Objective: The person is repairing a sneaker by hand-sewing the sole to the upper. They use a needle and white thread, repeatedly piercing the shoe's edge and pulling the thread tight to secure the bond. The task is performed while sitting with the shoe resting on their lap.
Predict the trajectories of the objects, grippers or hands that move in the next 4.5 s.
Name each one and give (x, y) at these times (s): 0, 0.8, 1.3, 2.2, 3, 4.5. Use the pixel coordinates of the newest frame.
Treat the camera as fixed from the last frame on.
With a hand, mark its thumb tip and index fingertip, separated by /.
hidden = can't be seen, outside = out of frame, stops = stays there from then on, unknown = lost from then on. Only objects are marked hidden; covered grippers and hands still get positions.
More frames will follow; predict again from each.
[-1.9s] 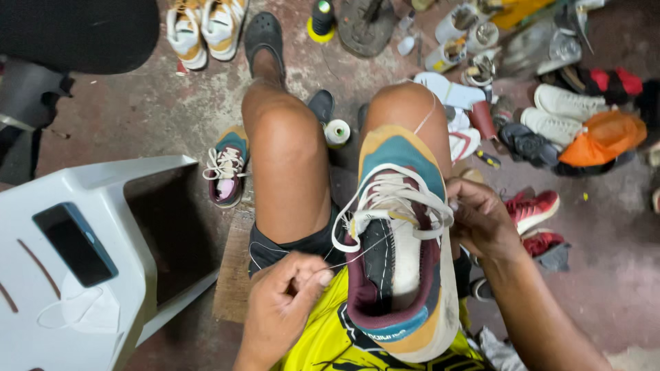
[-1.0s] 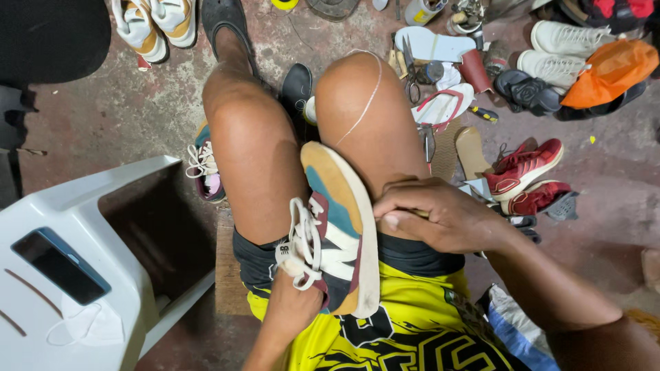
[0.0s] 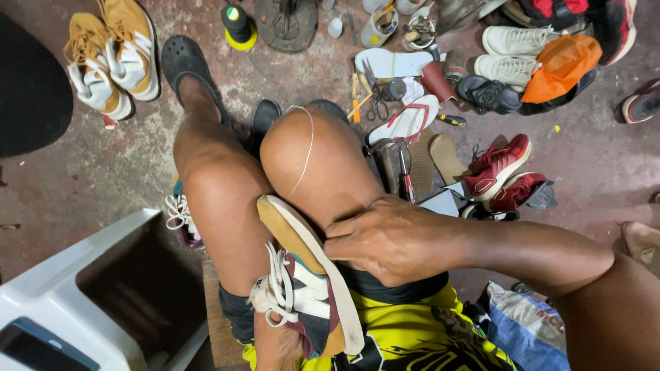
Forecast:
teal, tan and maroon sneaker: (309, 278) (311, 266) (310, 269) (293, 229) (301, 244) (287, 223)
wooden-handled stitching awl: hidden hidden (364, 225) (360, 230) (370, 237) (469, 110)
white sewing thread: (308, 155) (313, 141) (302, 148) (291, 149) (292, 141) (376, 189)
left hand: (286, 282)/(296, 261) (299, 295)/(298, 267) (299, 299)/(292, 273) (350, 247)/(341, 235) (306, 266)/(312, 234) (360, 265)/(312, 201)
right hand: (354, 270)/(341, 258) (350, 259)/(352, 239) (352, 246)/(380, 219) (361, 240)/(380, 230) (354, 254)/(358, 248) (453, 110)/(467, 100)

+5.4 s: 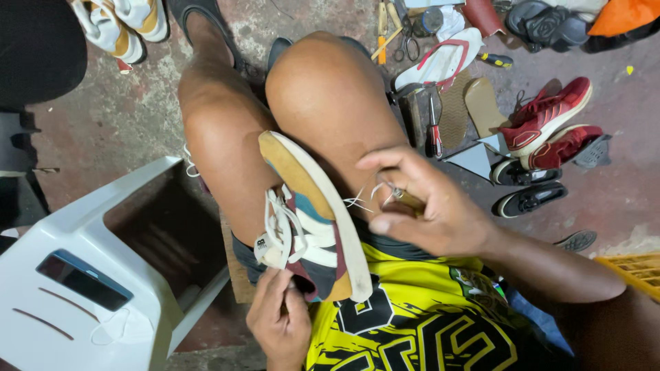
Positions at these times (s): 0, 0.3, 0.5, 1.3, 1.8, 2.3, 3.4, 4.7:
teal, tan and maroon sneaker: (311, 222) (321, 222) (321, 220) (327, 203) (321, 209) (314, 210) (312, 215) (313, 223)
wooden-handled stitching awl: (404, 198) (388, 203) (388, 200) (396, 178) (387, 186) (385, 189) (381, 191) (387, 190)
white sewing thread: (359, 201) (366, 199) (374, 196) (393, 169) (379, 172) (367, 177) (362, 184) (349, 196)
left hand: (290, 285)/(289, 265) (306, 257)/(313, 246) (288, 273)/(283, 302) (293, 265)/(287, 261) (277, 282)/(277, 299) (273, 287)/(268, 277) (250, 285)/(260, 306) (302, 253)/(304, 239)
right hand: (375, 226)/(363, 168) (346, 239)/(348, 169) (346, 231)/(349, 165) (357, 210)/(361, 150) (348, 215)/(349, 157) (343, 224)/(342, 160) (341, 224)/(335, 162) (364, 237)/(346, 155)

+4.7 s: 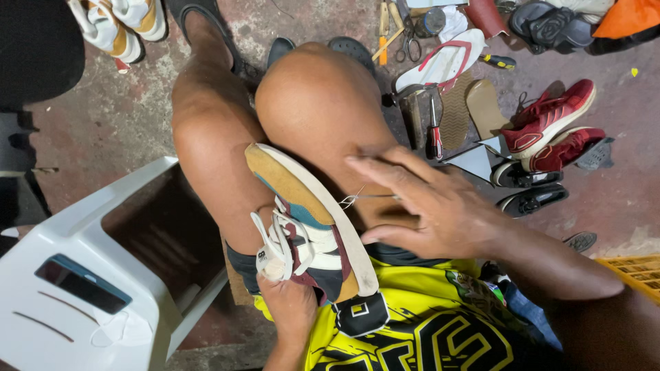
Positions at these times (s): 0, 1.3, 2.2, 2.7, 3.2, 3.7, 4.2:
teal, tan and maroon sneaker: (311, 225) (330, 240) (314, 254) (320, 241) (317, 227) (325, 232) (327, 229)
wooden-handled stitching awl: (392, 197) hidden (425, 237) (330, 241) (344, 216) hidden hidden
white sewing thread: (351, 200) (377, 162) (387, 160) (384, 150) stops
left hand: (301, 256)/(303, 242) (332, 289)/(337, 271) (273, 295)/(305, 227) (283, 282)/(297, 225) (310, 273)/(309, 232) (336, 277)/(340, 257) (340, 273)/(343, 258)
right hand: (367, 245)/(349, 159) (329, 219)/(345, 220) (381, 238)/(364, 219) (358, 247)/(329, 236) (386, 224)/(352, 208) (378, 218)/(352, 207) (396, 210)/(365, 201)

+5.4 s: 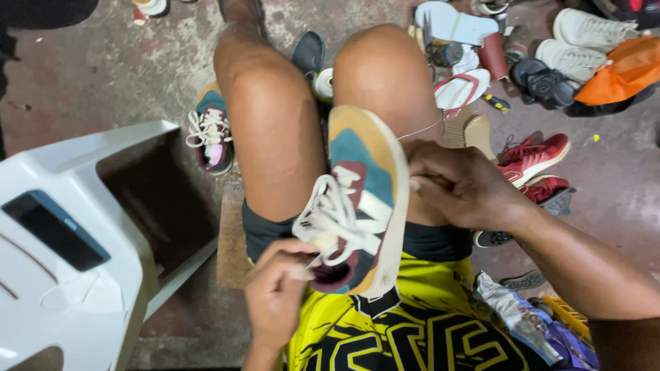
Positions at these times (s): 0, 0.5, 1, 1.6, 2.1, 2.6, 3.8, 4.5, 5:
teal, tan and maroon sneaker: (361, 204) (367, 196) (372, 189) (370, 187) (356, 203) (345, 207) (337, 203) (336, 201) (350, 180)
wooden-handled stitching awl: (438, 182) (444, 177) (453, 173) (448, 184) (444, 194) hidden (391, 175) (428, 168) (437, 177)
white sewing thread: (418, 131) (429, 130) (331, 240) (318, 264) (401, 137) (390, 146) (382, 148) (375, 179) (391, 135)
left hand: (304, 266)/(308, 272) (301, 257)/(289, 226) (317, 256)/(301, 231) (284, 293)/(293, 291) (333, 247)/(341, 218) (336, 255)/(332, 213) (325, 263)/(323, 245) (264, 238)/(254, 221) (391, 182)/(391, 173)
right hand: (412, 184)/(409, 179) (421, 177)/(420, 178) (429, 175)/(428, 173) (427, 180)/(419, 176) (417, 198)/(408, 189) (405, 199)/(393, 191) (389, 192)/(419, 172) (408, 178)/(450, 172) (410, 210)/(409, 190)

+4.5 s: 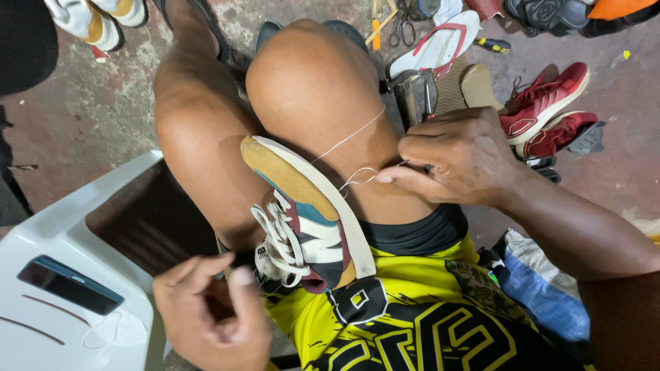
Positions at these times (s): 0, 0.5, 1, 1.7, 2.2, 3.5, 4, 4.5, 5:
teal, tan and maroon sneaker: (309, 216) (317, 195) (310, 200) (306, 189) (304, 196) (322, 192) (316, 194) (315, 195) (301, 210)
wooden-handled stitching awl: (404, 163) (411, 175) (419, 190) (519, 70) hidden (380, 171) (374, 171) (372, 174) (390, 187)
white sewing thread: (357, 175) (367, 133) (373, 204) (406, 156) (385, 212) (360, 162) (360, 152) (350, 170) (344, 170)
left hand: (239, 271)/(223, 259) (352, 200)/(347, 193) (322, 230)/(319, 196) (386, 234)/(345, 164) (380, 239)/(355, 190) (268, 291)/(273, 305) (245, 298)/(248, 294) (317, 248)/(322, 241) (300, 243)/(304, 227)
right hand: (383, 178)/(429, 163) (382, 222)/(380, 198) (408, 216)/(409, 213) (516, 55)/(538, 51) (395, 208)/(378, 181) (337, 210)/(333, 141) (331, 209)/(328, 144) (334, 211)/(330, 145) (374, 224)/(350, 138)

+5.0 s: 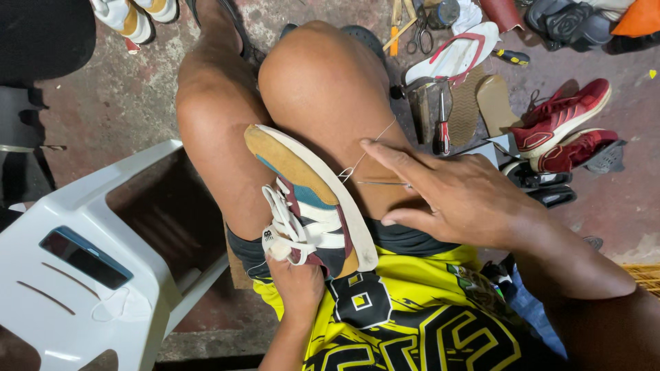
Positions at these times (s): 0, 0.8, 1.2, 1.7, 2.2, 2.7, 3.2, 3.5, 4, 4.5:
teal, tan and maroon sneaker: (311, 204) (318, 201) (323, 202) (333, 206) (323, 220) (311, 256) (328, 230) (309, 222) (323, 215) (331, 207)
wooden-handled stitching awl: (400, 184) (385, 136) (373, 155) (360, 175) (520, 132) (317, 237) (320, 238) (345, 204) (351, 180) (382, 174)
white sewing thread: (356, 165) (372, 112) (362, 117) (383, 125) (427, 126) (415, 165) (415, 165) (415, 165) (415, 165) (331, 218)
left hand: (308, 236)/(314, 220) (317, 246)/(315, 224) (343, 254)/(344, 250) (382, 264)/(359, 222) (280, 246)/(291, 205) (264, 290)/(312, 216) (287, 264)/(298, 210) (315, 264)/(316, 226) (334, 258)/(333, 222) (341, 254)/(344, 233)
right hand: (382, 220)/(364, 134) (363, 151)/(370, 169) (307, 184)/(331, 176) (329, 175)/(345, 174) (528, 94)/(491, 101) (359, 249)/(325, 232) (364, 246)/(326, 233) (395, 214)/(359, 202) (384, 185)/(357, 174) (374, 182)/(346, 166)

